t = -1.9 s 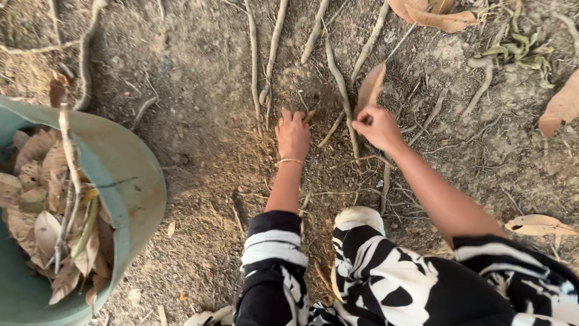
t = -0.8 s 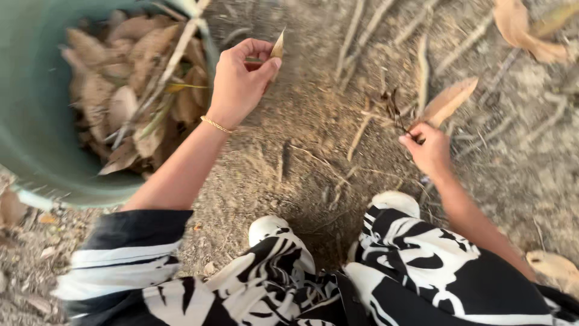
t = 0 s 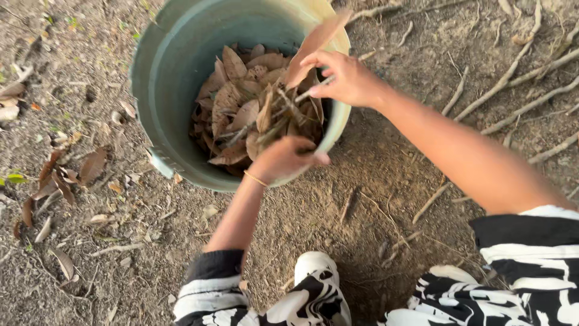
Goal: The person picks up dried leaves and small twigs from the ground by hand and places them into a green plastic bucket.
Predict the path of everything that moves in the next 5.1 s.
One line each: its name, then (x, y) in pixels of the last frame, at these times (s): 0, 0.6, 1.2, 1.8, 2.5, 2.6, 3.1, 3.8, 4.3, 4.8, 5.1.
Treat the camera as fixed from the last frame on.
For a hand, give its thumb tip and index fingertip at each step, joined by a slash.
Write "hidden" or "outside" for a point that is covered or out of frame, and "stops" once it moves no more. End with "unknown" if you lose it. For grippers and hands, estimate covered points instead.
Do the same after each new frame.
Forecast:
green plastic bucket: (240, 91) (259, 82) (422, 25) (431, 17) stops
slender brown leaf with dark sprig: (317, 45) (476, 33) (476, 33) (476, 33) hidden hidden hidden hidden hidden hidden hidden
long pale stick: (306, 94) (306, 94) (306, 94) (306, 94) (306, 94) (306, 94) (306, 94) (306, 94) (469, 73) (395, 91) (395, 91)
broad orange-brown leaf: outside outside outside outside outside outside outside (431, 4) stops
thin gray twig: (574, 183) (574, 183) (574, 183) (574, 183) (567, 186) (567, 187) outside hidden hidden hidden hidden
left hand: (321, 152)/(318, 151) (325, 163)/(332, 141) (430, 97)/(432, 79) (561, 170)/(548, 161) (547, 139)/(536, 120) (547, 133)/(536, 113) outside outside outside (575, 160)/outside (564, 164)/(561, 168)
right hand: (313, 92)/(311, 68) (373, 96)/(377, 94) (569, 121)/(559, 135) outside (533, 187)/(539, 195) (535, 190)/(537, 196) outside outside outside outside outside

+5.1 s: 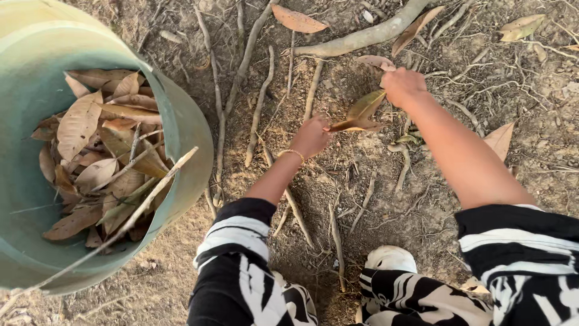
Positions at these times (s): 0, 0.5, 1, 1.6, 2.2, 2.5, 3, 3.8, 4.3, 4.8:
narrow curled orange leaf: (356, 126) (250, 100) (89, 119) hidden hidden hidden hidden hidden hidden hidden
olive-brown leaf: (366, 106) (321, 41) (161, 76) (142, 133) (142, 133) (142, 133) (142, 133) (142, 133) (142, 133) hidden
short straight twig: (290, 63) (290, 63) (290, 63) (290, 63) (290, 63) (296, 61) (261, 62) (111, 144) (118, 141) (118, 141)
small pinkish curved leaf: (375, 62) (375, 62) (375, 62) (375, 62) (375, 62) (374, 67) (307, 72) hidden hidden hidden
long narrow tan leaf: (416, 30) (416, 30) (416, 30) (416, 30) (416, 30) (416, 30) (382, 50) (350, 56) stops
left hand: (327, 134)/(330, 135) (217, 148)/(219, 141) (119, 164)/(100, 144) (247, 134)/(250, 124) (297, 89)/(288, 86) (286, 86)/(282, 91) (274, 109)/(272, 112) (93, 153)/(68, 148) (283, 119)/(284, 113) (343, 97)/(344, 85)
right hand: (396, 91)/(393, 89) (347, 59)/(348, 60) (207, 104)/(208, 108) (297, 48)/(295, 51) (399, 66)/(399, 71) (390, 80)/(394, 78) (339, 70)/(341, 69) (158, 107)/(167, 103) (365, 42)/(368, 37) (414, 99)/(420, 101)

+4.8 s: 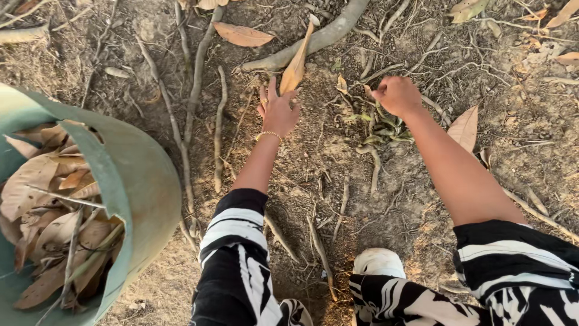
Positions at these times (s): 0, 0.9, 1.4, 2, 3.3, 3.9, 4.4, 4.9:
long narrow tan leaf: (296, 63) (281, 61) outside hidden hidden (77, 211) (77, 211) hidden
small dry leaf scrap: (342, 84) (333, 91) (221, 114) hidden hidden hidden hidden hidden
bunch of shriveled green leaves: (382, 125) (382, 125) hidden hidden (392, 130) (369, 114) (80, 192) (10, 267)
large pinkish-brown leaf: (463, 129) (463, 129) (463, 129) (463, 129) (447, 142) (448, 104) (202, 135) outside
left hand: (300, 107)/(298, 94) (276, 105)/(273, 92) (62, 199)/(36, 185) (62, 218)/(29, 205) (374, 156)/(378, 146) (357, 139)/(365, 128) (125, 211)/(118, 189) (33, 261)/(20, 239)
right hand: (374, 95)/(381, 95) (338, 93)/(341, 92) (235, 109)/(236, 103) (75, 176)/(66, 163) (432, 177)/(454, 190) (429, 144)/(429, 148) (262, 135)/(270, 136) (86, 160)/(99, 161)

